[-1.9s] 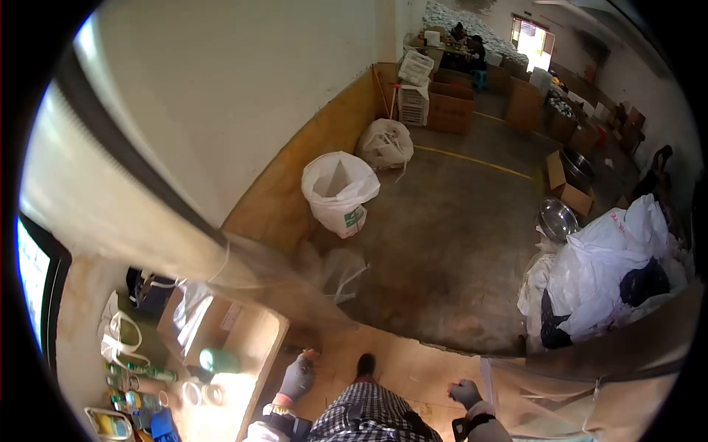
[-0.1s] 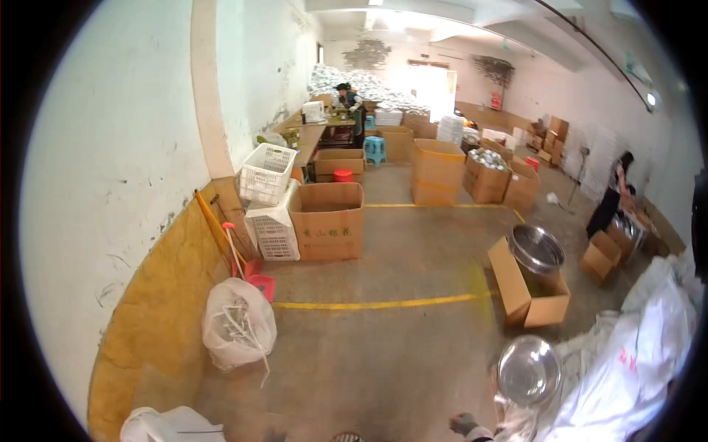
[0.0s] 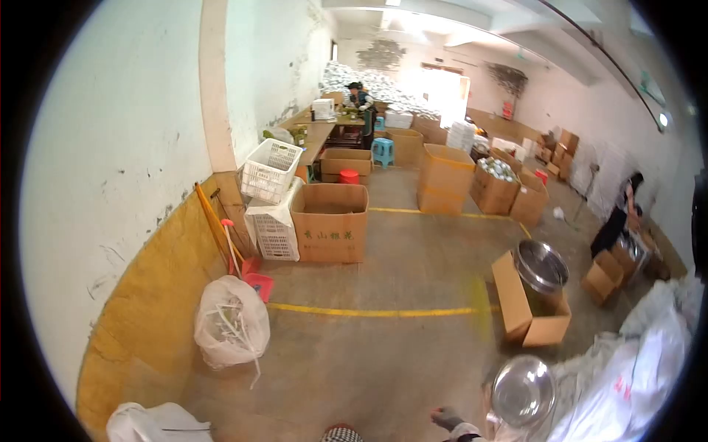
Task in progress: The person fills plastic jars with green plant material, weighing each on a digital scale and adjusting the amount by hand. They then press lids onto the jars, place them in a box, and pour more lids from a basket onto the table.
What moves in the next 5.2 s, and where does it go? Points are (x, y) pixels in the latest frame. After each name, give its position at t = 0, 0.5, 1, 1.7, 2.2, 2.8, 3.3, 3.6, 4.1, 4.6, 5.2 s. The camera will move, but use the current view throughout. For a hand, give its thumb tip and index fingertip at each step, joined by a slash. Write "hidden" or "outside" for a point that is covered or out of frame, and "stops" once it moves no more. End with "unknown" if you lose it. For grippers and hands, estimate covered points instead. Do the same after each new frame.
left hand: (273, 432)/(268, 436) (311, 290)/(300, 293) (352, 144)/(361, 142) (380, 135)/(382, 136) (386, 128)/(385, 129) (359, 125)/(360, 127) (330, 125)/(331, 126) (302, 143)/(302, 145) (296, 151)/(297, 153) (291, 143)/(291, 146) (294, 144)/(295, 146)
right hand: (431, 413)/(431, 414) (451, 330)/(450, 335) (449, 230)/(450, 230) (436, 117)/(433, 115) (380, 113)/(378, 112) (348, 112)/(347, 111) (318, 127)/(318, 129) (308, 144)/(308, 147) (303, 149)/(301, 152) (305, 146)/(300, 146) (295, 151)/(293, 150)

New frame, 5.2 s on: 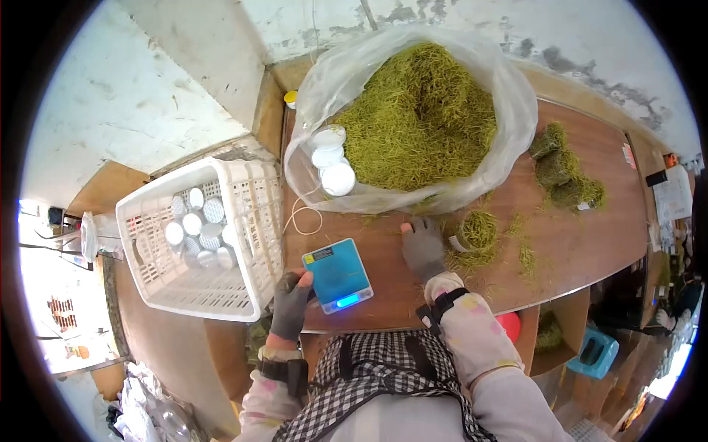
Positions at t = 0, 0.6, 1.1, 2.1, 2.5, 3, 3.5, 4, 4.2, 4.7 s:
blue digital scale: (337, 275) (397, 265) (403, 257) (404, 252) stops
large clear plastic bag of green plant material: (412, 118) (412, 118) (412, 118) (412, 118) (404, 116) (402, 117) (401, 118) (399, 120) stops
left hand: (308, 271)/(311, 273) (377, 254)/(376, 255) (384, 245)/(383, 248) (360, 211)/(362, 216) (349, 199)/(353, 201) (369, 199)/(355, 189) (374, 188)/(370, 187) (377, 188)/(373, 186) (369, 181)/(365, 179) (359, 168)/(357, 171)
right hand: (404, 237)/(405, 224) (462, 266)/(464, 259) (496, 267)/(501, 256) (438, 219)/(443, 212) (449, 181)/(448, 185) (447, 196)/(446, 201) (414, 199)/(431, 188) (398, 194)/(413, 181) (407, 195)/(413, 187) (426, 219)/(426, 210)

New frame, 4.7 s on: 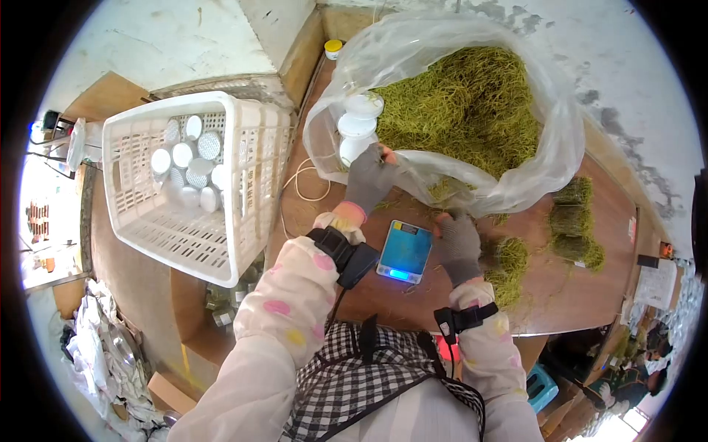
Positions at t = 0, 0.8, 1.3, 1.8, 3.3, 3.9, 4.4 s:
left hand: (392, 154)/(388, 155) (398, 164)/(392, 163) (392, 153)/(389, 155) (391, 169)/(385, 169) (384, 196)/(381, 187) (419, 195)/(415, 177) (430, 217)/(431, 205)
right hand: (439, 228)/(442, 218) (433, 211)/(438, 200) (402, 223)/(404, 207) (445, 238)/(454, 221) (495, 189)/(492, 193) (439, 221)/(442, 210) (454, 237)/(465, 226)

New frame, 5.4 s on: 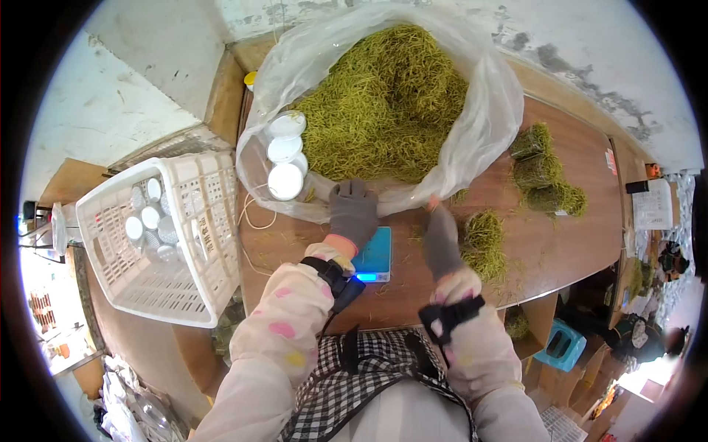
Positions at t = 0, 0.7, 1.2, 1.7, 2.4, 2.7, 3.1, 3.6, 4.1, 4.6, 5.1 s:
clear jar filled with green plant material: (480, 232) (483, 235) (471, 275) (407, 281) (368, 261) (368, 261) (368, 261) (366, 277) (371, 261) stops
left hand: (376, 210)/(369, 193) (364, 270)/(353, 234) (372, 214)/(368, 192) (320, 252)/(309, 231) (314, 291)/(307, 276) (336, 286)/(325, 265) (345, 289)/(336, 273) (365, 302)/(344, 253) (365, 291)/(335, 236) (312, 306)/(284, 270) (373, 284)/(355, 234)
right hand: (431, 196)/(426, 193) (466, 248)/(487, 209) (460, 297)/(483, 253) (400, 303)/(406, 259) (408, 302)/(433, 246) (434, 300)/(446, 270) (389, 290)/(392, 267) (402, 306)/(404, 289) (433, 299)/(436, 292) (393, 312)/(391, 300) (408, 305)/(407, 294)

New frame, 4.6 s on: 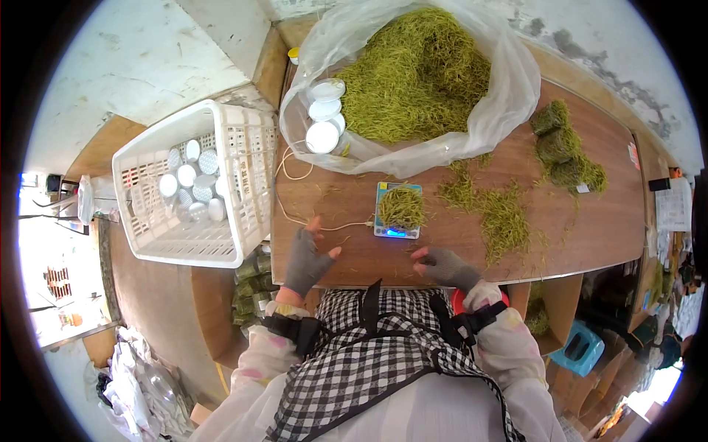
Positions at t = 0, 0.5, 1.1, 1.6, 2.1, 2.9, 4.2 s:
handful of loose green plant strands: (504, 222) (504, 222) (507, 222) (499, 192) (437, 183) (407, 187) hidden
left hand: (339, 250)/(316, 214) (402, 225)/(387, 173) (373, 236)/(345, 187) (347, 248)/(318, 211) (402, 226)/(375, 168) (403, 215)/(395, 177) (366, 227)/(352, 201)
right hand: (418, 264)/(417, 255) (434, 259)/(434, 250) (498, 250)/(529, 237) (487, 208)/(501, 190) (435, 189)/(437, 171) (417, 197)/(418, 186) (471, 198)/(475, 188)

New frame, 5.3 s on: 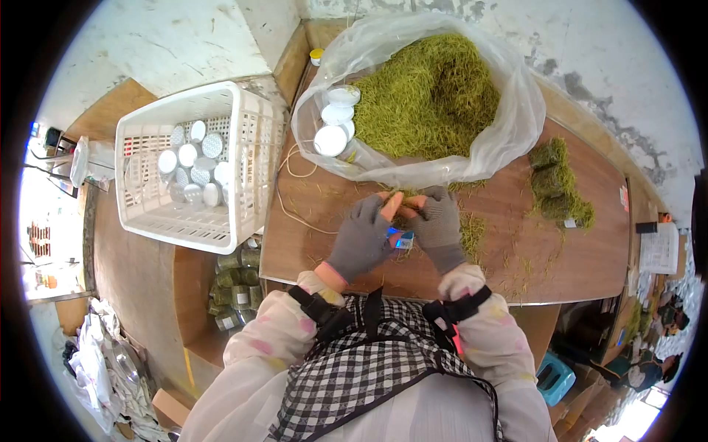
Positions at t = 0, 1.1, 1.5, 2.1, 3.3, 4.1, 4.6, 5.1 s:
left hand: (396, 233)/(395, 190) (400, 238)/(397, 198) (343, 234)/(329, 197) (357, 233)/(346, 193) (345, 225)/(333, 189) (349, 209)/(338, 175) (359, 224)/(345, 188) (366, 233)/(354, 195)
right hand: (407, 206)/(413, 195) (443, 267)/(444, 263) (463, 254)/(464, 253) (474, 275)/(478, 273) (435, 292)/(450, 282) (435, 292)/(451, 279) stops

